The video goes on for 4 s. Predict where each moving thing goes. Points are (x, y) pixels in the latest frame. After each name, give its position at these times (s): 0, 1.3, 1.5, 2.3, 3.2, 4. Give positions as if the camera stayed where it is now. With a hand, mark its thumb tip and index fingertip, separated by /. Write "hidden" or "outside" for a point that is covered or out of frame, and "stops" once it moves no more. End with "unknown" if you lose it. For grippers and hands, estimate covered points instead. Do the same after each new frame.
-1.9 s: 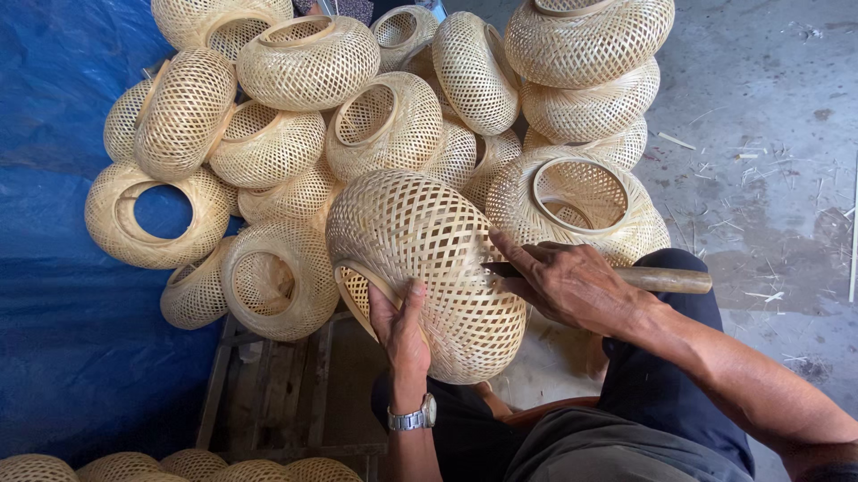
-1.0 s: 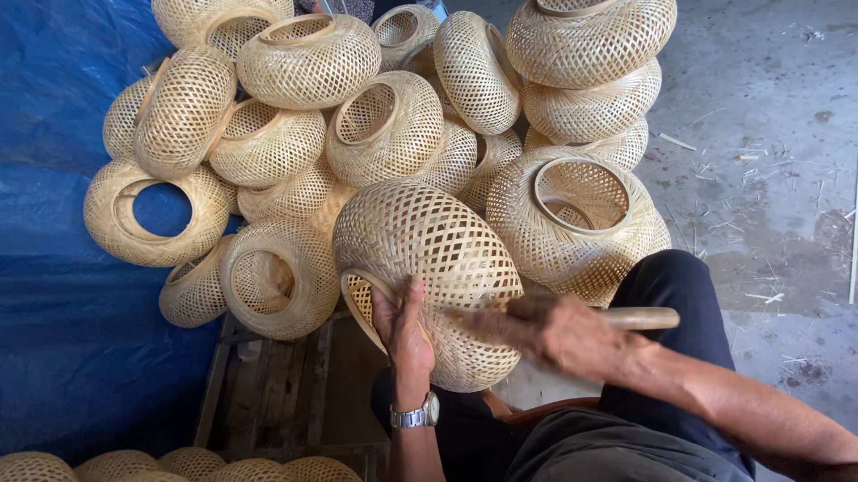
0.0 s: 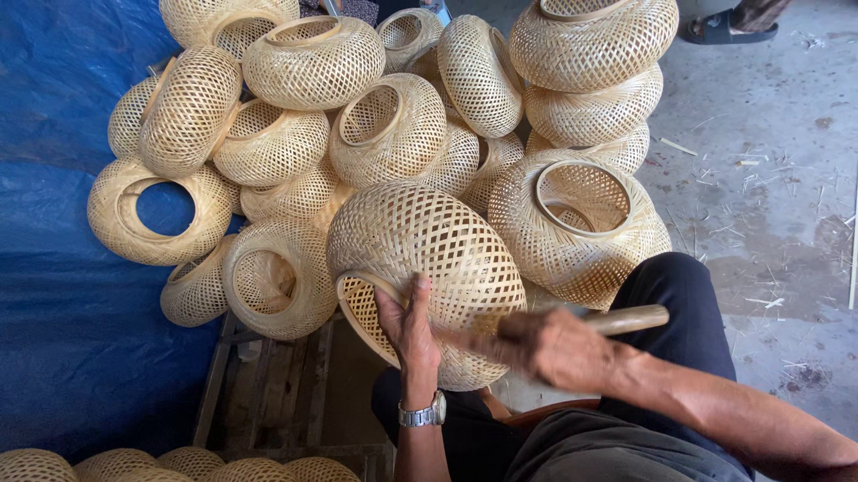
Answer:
round woven bamboo lampshade: (426, 284) (440, 286) (431, 283) (444, 289) (415, 288) (405, 269)
knife with wooden handle: (556, 331) (586, 311) (591, 300) (605, 309) (571, 315) (563, 305)
right hand: (508, 353)/(464, 334) (516, 316)/(489, 278) (507, 307)/(487, 255) (526, 289)/(510, 249) (495, 292)/(484, 252) (506, 298)/(506, 235)

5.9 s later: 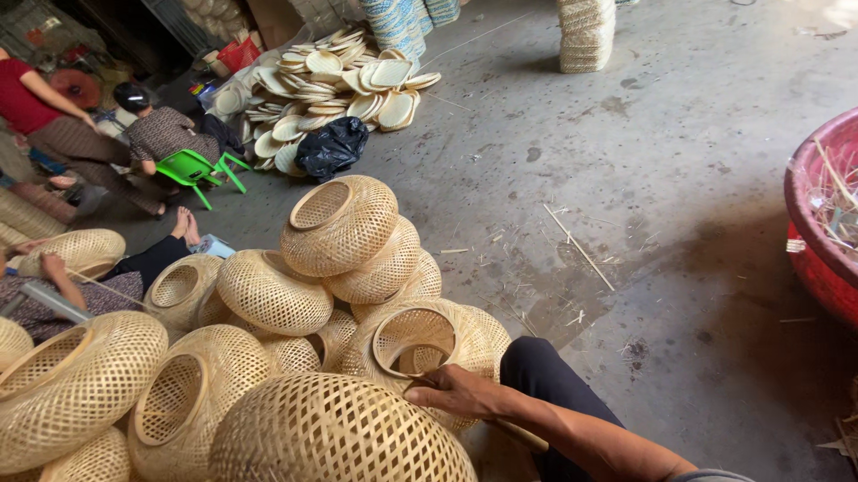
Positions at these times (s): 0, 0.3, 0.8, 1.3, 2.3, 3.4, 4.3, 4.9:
round woven bamboo lampshade: (342, 442) outside outside outside (315, 466) (333, 474) (358, 452) (314, 481)
knife with wooden handle: (476, 412) (484, 433) (480, 445) (472, 448) (487, 445) (438, 453) (452, 421) (488, 448)
left hand: (241, 478)/(186, 467) outside outside outside outside outside outside outside
right hand: (412, 397)/(411, 398) (415, 412)/(419, 423) (414, 437)/(416, 441) (407, 427)/(404, 435) (441, 411)/(432, 425) (370, 456)/(367, 452) (403, 396)/(396, 412) (438, 413)/(435, 430)

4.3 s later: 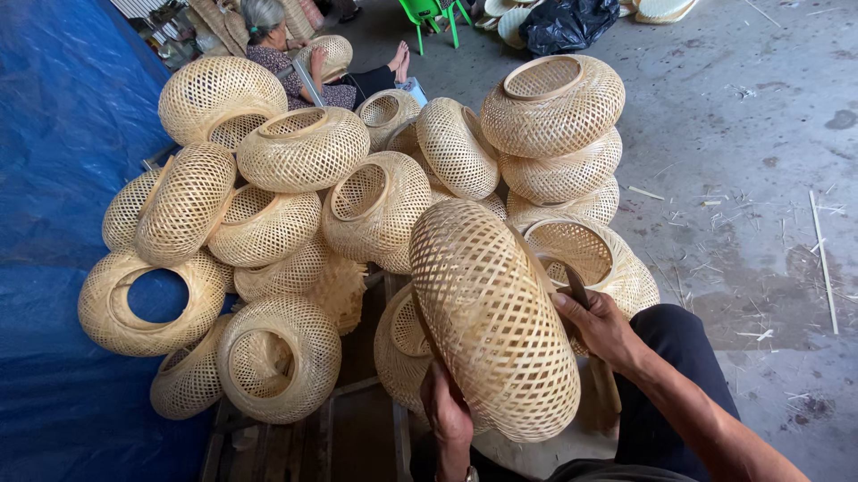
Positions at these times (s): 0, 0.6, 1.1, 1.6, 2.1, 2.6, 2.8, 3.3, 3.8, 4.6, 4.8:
round woven bamboo lampshade: (493, 319) (455, 318) (421, 309) (444, 312) (460, 319) (454, 323) (455, 322) (471, 315) (488, 313) (473, 303) (466, 302)
knife with wooden handle: (594, 344) (603, 384) (603, 400) (546, 312) (521, 315) (565, 296) (576, 337) (568, 314) (574, 314) (564, 288) (551, 263)
left hand: (436, 373)/(454, 346) (428, 356)/(433, 340) (406, 340)/(410, 331) (407, 349)/(413, 336) (419, 349)/(425, 362) (398, 346)/(412, 330) (387, 341)/(399, 320) (420, 324)/(425, 303) (426, 333)/(435, 314) (431, 312)/(438, 287) (434, 305)/(438, 279)
right hand: (557, 298)/(540, 306) (570, 330)/(557, 342) (576, 347)/(559, 358) (508, 335)/(489, 306) (482, 351)/(455, 317) (514, 283)/(517, 262) (529, 317)/(515, 302) (538, 279)/(544, 307) (536, 275)/(525, 285) (537, 250)/(526, 260) (533, 252)/(528, 260)

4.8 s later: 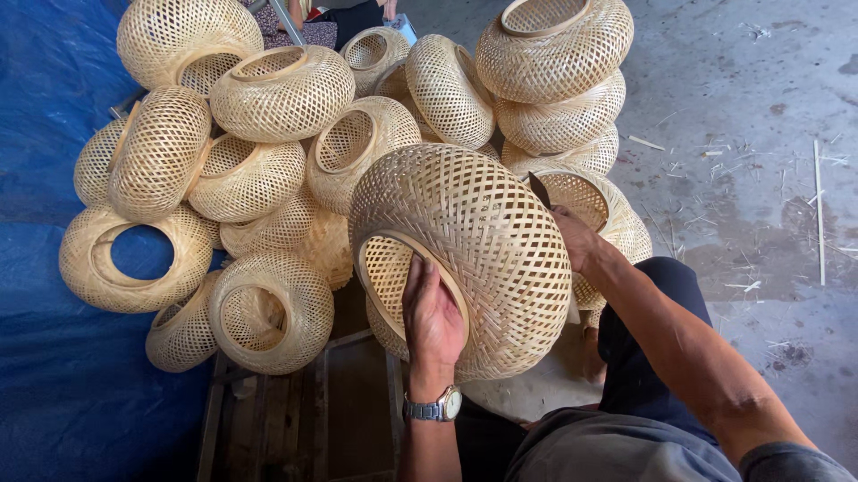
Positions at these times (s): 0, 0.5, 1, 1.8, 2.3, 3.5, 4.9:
round woven bamboo lampshade: (460, 261) (457, 263) (457, 254) (443, 263) (416, 272) (457, 275) (467, 257)
knife with wooden handle: (550, 221) (552, 252) (560, 248) (574, 271) (531, 280) (565, 285) (587, 272)
left hand: (426, 264)/(431, 237) (415, 267)/(410, 247) (391, 270)/(398, 248) (409, 284)/(412, 262) (426, 297)/(398, 270) (378, 290)/(398, 267) (423, 274)/(434, 257)
right hand: (531, 209)/(526, 217) (526, 208)/(515, 228) (521, 206)/(523, 230) (527, 269)/(518, 251) (503, 287)/(487, 260) (519, 265)/(512, 271) (563, 217)/(543, 231)

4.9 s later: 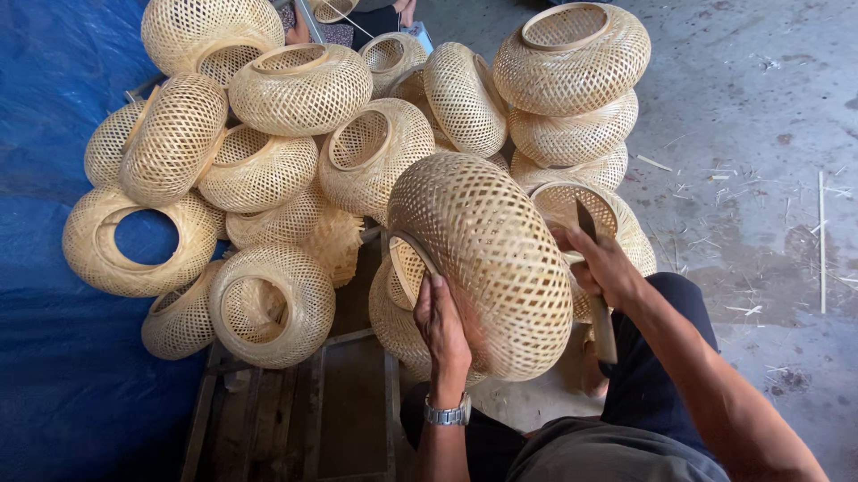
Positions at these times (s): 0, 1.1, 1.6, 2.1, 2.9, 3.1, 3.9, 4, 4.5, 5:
round woven bamboo lampshade: (479, 265) (444, 286) (462, 297) (478, 303) (441, 294) (437, 293) (452, 283) (452, 282) (456, 285) (451, 292)
knife with wooden handle: (595, 285) (596, 311) (562, 275) (551, 280) (570, 266) (554, 266) (562, 242) (559, 245) (551, 256) (548, 261)
left hand: (436, 279)/(446, 263) (472, 324)/(420, 283) (477, 342)/(433, 296) (465, 341)/(443, 304) (462, 310)/(424, 280) (462, 312)/(425, 281) (449, 324)/(419, 284) (447, 324)/(418, 285) (449, 323)/(425, 285) (453, 315)/(428, 281)
right hand: (574, 230)/(552, 243) (555, 287)/(544, 279) (527, 325)/(504, 278) (521, 333)/(493, 285) (527, 285)/(516, 243) (514, 297)/(498, 258) (520, 271)/(507, 245) (517, 271)/(507, 251) (509, 282)/(497, 262) (510, 293)/(494, 272)

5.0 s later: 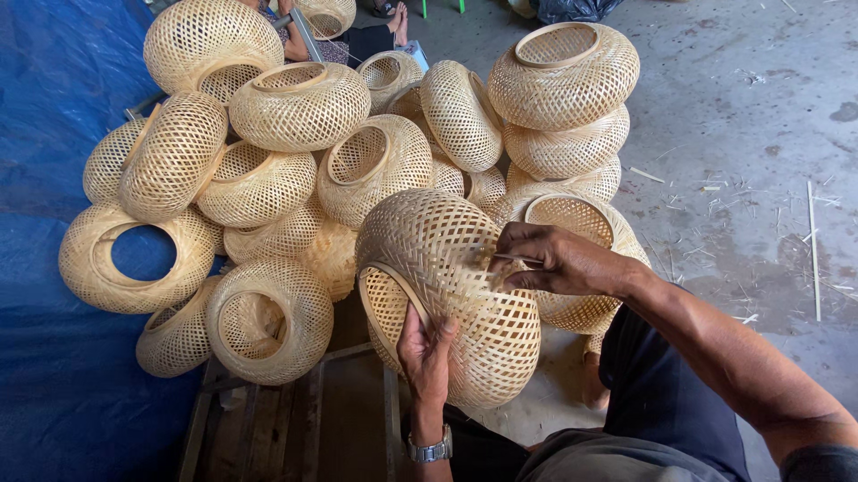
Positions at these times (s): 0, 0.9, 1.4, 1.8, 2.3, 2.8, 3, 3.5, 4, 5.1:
round woven bamboo lampshade: (448, 296) (416, 291) (430, 296) (436, 297) (451, 303) (465, 306) (479, 275) (468, 280) (394, 295) (337, 306)
knife with wooden handle: (543, 264) (543, 279) (528, 281) (536, 271) (571, 303) (561, 310) (575, 307) (569, 288) (588, 376) (497, 320)
left hand: (450, 319)/(425, 285) (460, 312)/(422, 281) (463, 316)/(428, 283) (451, 313)/(415, 278) (406, 303)/(407, 290) (400, 296)/(406, 277) (436, 310)/(438, 277) (480, 324)/(476, 326) (422, 310)/(423, 309) (420, 324)/(412, 323)
right hand: (506, 295)/(490, 275) (503, 302)/(485, 280) (491, 313)/(464, 287) (492, 297)/(468, 260) (530, 277)/(519, 267) (527, 271)/(525, 294) (545, 260)/(532, 251) (540, 248)/(526, 261) (556, 326)/(541, 344) (454, 318)/(439, 262)

